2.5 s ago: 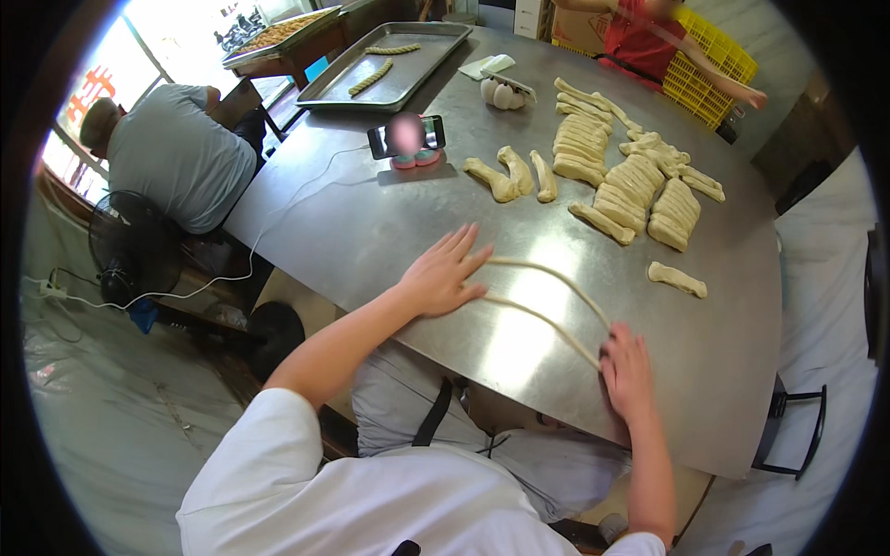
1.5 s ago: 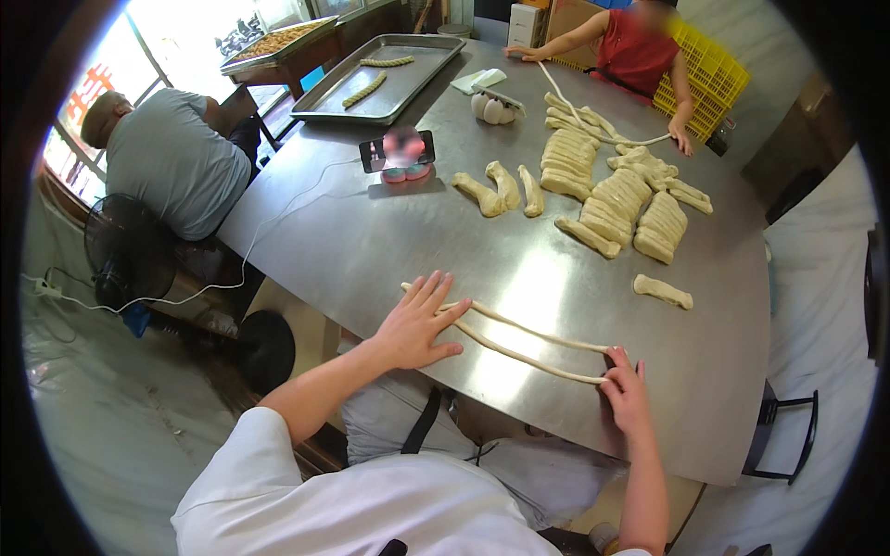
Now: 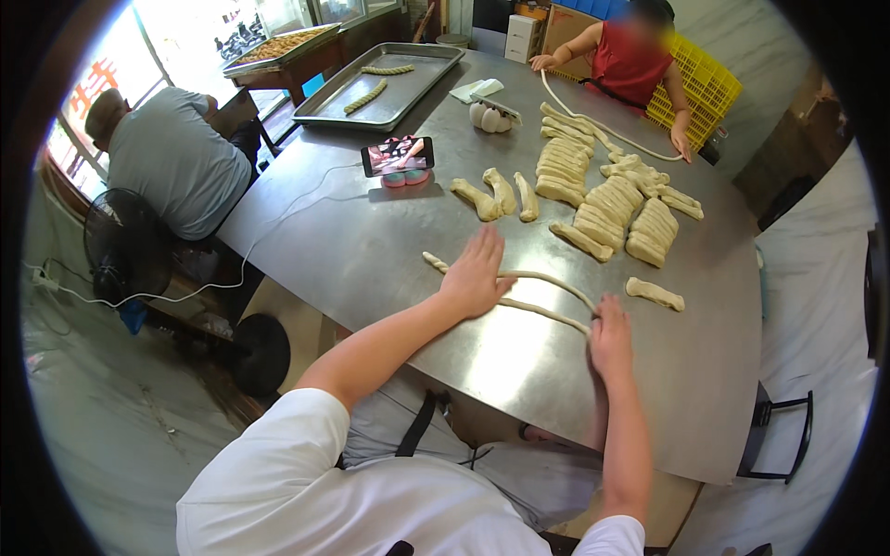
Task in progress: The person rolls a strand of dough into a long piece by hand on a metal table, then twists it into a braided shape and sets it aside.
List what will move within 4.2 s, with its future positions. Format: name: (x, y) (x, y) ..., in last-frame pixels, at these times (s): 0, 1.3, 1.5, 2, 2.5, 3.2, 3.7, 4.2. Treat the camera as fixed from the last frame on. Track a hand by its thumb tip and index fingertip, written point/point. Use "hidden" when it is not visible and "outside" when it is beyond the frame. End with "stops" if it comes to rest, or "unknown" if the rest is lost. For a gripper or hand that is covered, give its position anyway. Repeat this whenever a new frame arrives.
long dough strand: (526, 291) (520, 321) (513, 321) (525, 296) (517, 334) (487, 289) (492, 314) (496, 320)
left hand: (510, 294)/(506, 252) (519, 332)/(521, 287) (519, 323)/(513, 278) (535, 312)/(533, 268) (528, 361)/(539, 315) (554, 317)/(543, 273) (540, 376)/(551, 326) (557, 374)/(565, 321)
right hand: (599, 323)/(604, 324) (592, 353)/(595, 338) (603, 342)/(607, 331) (589, 328)/(593, 318) (593, 357)/(597, 341) (588, 332)/(592, 322) (582, 353)/(586, 336) (588, 354)/(591, 341)

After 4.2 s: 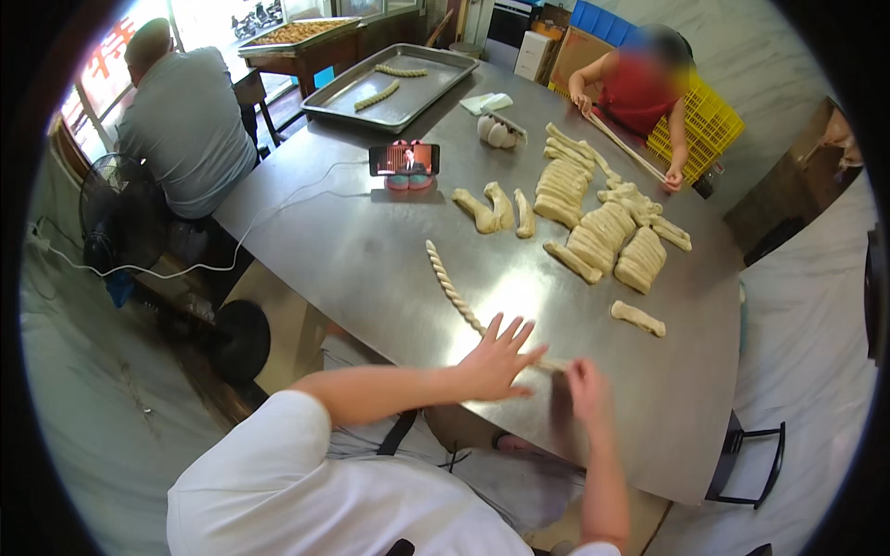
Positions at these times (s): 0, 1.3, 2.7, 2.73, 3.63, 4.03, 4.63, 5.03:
long dough strand: (478, 327) (486, 304) (494, 318) (490, 321) (514, 309) (512, 315) (524, 301) (519, 316)
left hand: (535, 383)/(545, 332) (547, 391)/(561, 347) (553, 421)/(572, 378) (550, 430)/(570, 385) (562, 430)/(587, 382) (566, 436)/(592, 388) (579, 416)/(602, 373) (543, 442)/(570, 403)
right hand: (566, 366)/(569, 353) (558, 375)/(564, 368) (572, 386)/(577, 388) (574, 389)/(578, 391) (579, 400)/(583, 395) (587, 397)/(590, 394) (590, 391)/(593, 386) (575, 414)/(578, 403)

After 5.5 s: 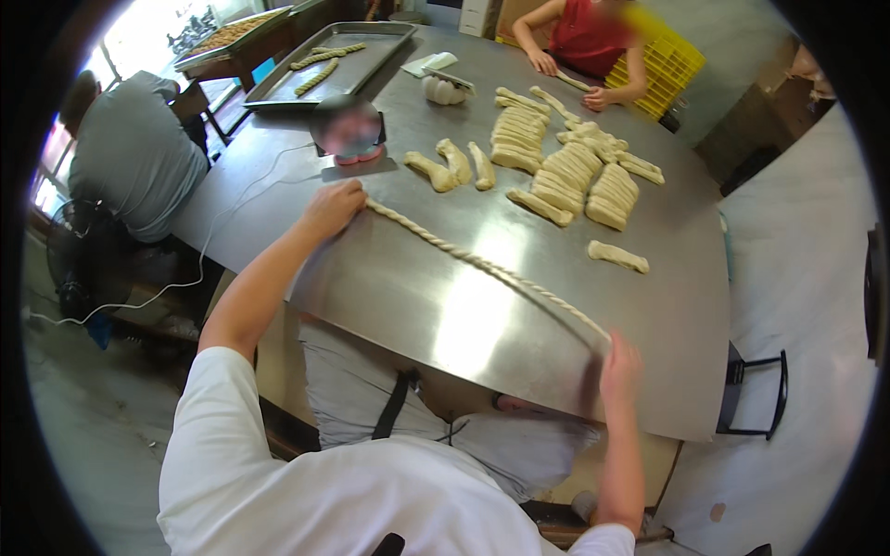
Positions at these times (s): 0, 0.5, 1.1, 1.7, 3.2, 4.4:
long dough strand: (489, 267) (452, 300) (505, 261) (512, 217) (494, 249) (515, 236)
left hand: (365, 206)/(364, 200) (345, 289)/(343, 270) (397, 304)/(398, 274) (374, 238)/(374, 222) (380, 230)/(377, 222) (361, 230)/(360, 214)
right hand: (601, 356)/(607, 341) (571, 337)/(576, 319) (599, 351)/(602, 351) (582, 372)/(594, 349) (591, 308)/(587, 292) (589, 382)/(607, 362)

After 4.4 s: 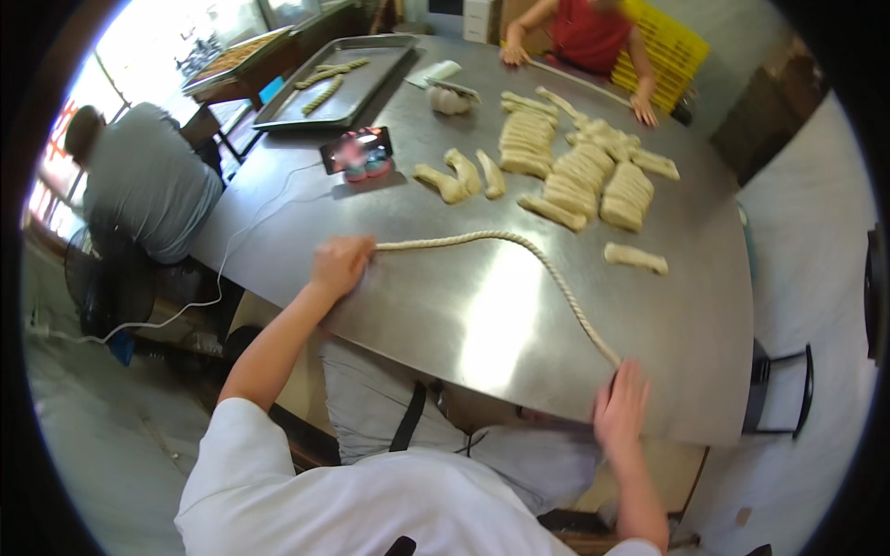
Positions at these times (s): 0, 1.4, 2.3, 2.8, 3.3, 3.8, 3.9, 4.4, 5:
long dough strand: (521, 242) (508, 331) (511, 276) (479, 377) (498, 268) (470, 279) (472, 283) (497, 366) (528, 247)
left hand: (368, 246)/(366, 230) (379, 283)/(374, 284) (359, 323)/(360, 309) (304, 213)/(299, 213) (328, 299)/(319, 276) (395, 258)/(394, 252) (402, 265)/(395, 260) (372, 284)/(373, 284) (350, 238)/(343, 225)
right hand: (607, 386)/(625, 364) (641, 322)/(638, 328) (631, 448)/(639, 436) (720, 331)/(715, 332) (651, 378)/(658, 368) (555, 296)/(556, 284) (547, 299)/(553, 298) (655, 326)/(647, 329) (693, 346)/(689, 348)

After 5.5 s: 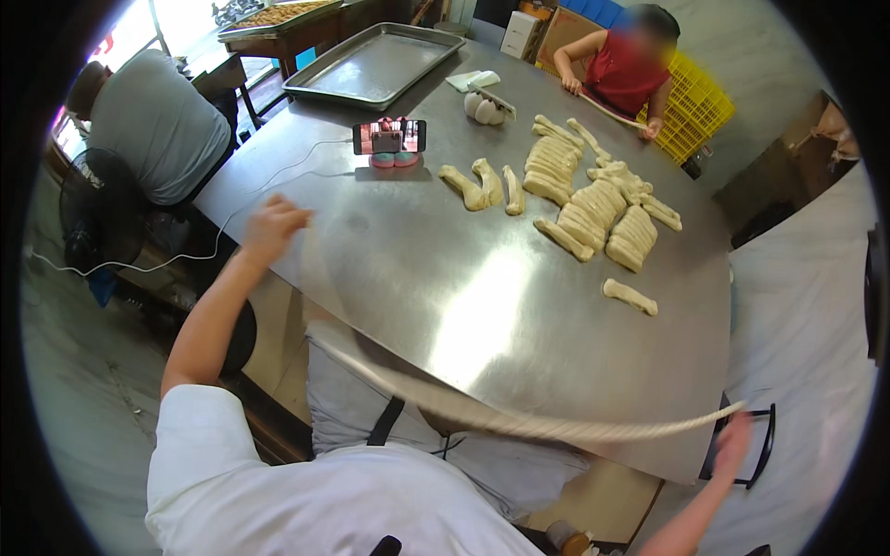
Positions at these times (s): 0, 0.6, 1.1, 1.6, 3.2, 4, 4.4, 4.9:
long dough strand: (466, 413) (533, 277) (482, 423) (511, 304) (552, 313) (529, 383) (481, 305) (464, 283)
left hand: (302, 224)/(305, 216) (354, 222)/(352, 212) (305, 219)/(308, 214) (353, 222)/(349, 217) (364, 238)/(359, 219) (354, 288)/(358, 281) (438, 270)/(437, 263) (413, 210)/(412, 208)
right hand: (740, 417)/(731, 419) (700, 408)/(702, 412) (759, 417)/(751, 412) (731, 407)/(731, 410) (687, 447)/(685, 449) (775, 285)/(774, 271) (505, 356)/(505, 355) (514, 374)/(514, 370)

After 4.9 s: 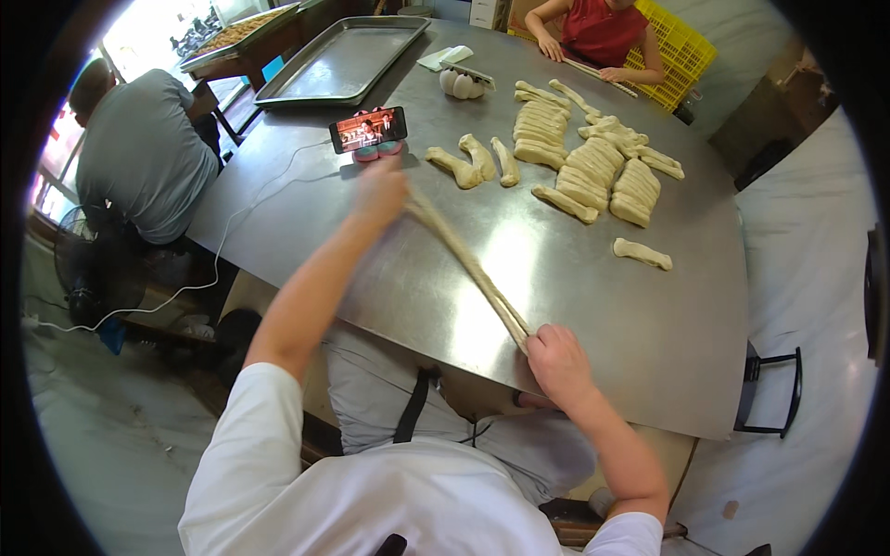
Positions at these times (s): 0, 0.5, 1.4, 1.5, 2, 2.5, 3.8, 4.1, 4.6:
long dough strand: (470, 267) (529, 283) (463, 288) (430, 300) (490, 325) (518, 286) (566, 296) (575, 297) (452, 115)
left hand: (407, 200)/(406, 198) (400, 271)/(399, 267) (393, 243)/(395, 234) (391, 242)/(394, 233) (435, 320)/(427, 298) (490, 297)/(474, 276) (565, 311)/(556, 288) (572, 309)/(564, 289) (412, 122)/(402, 96)
right hand: (534, 353)/(533, 349) (648, 299)/(651, 282) (496, 375)/(505, 347) (469, 381)/(486, 348) (518, 400)/(527, 371) (523, 308)/(532, 276) (578, 308)/(579, 293) (591, 310)/(593, 294) (544, 148)/(553, 118)

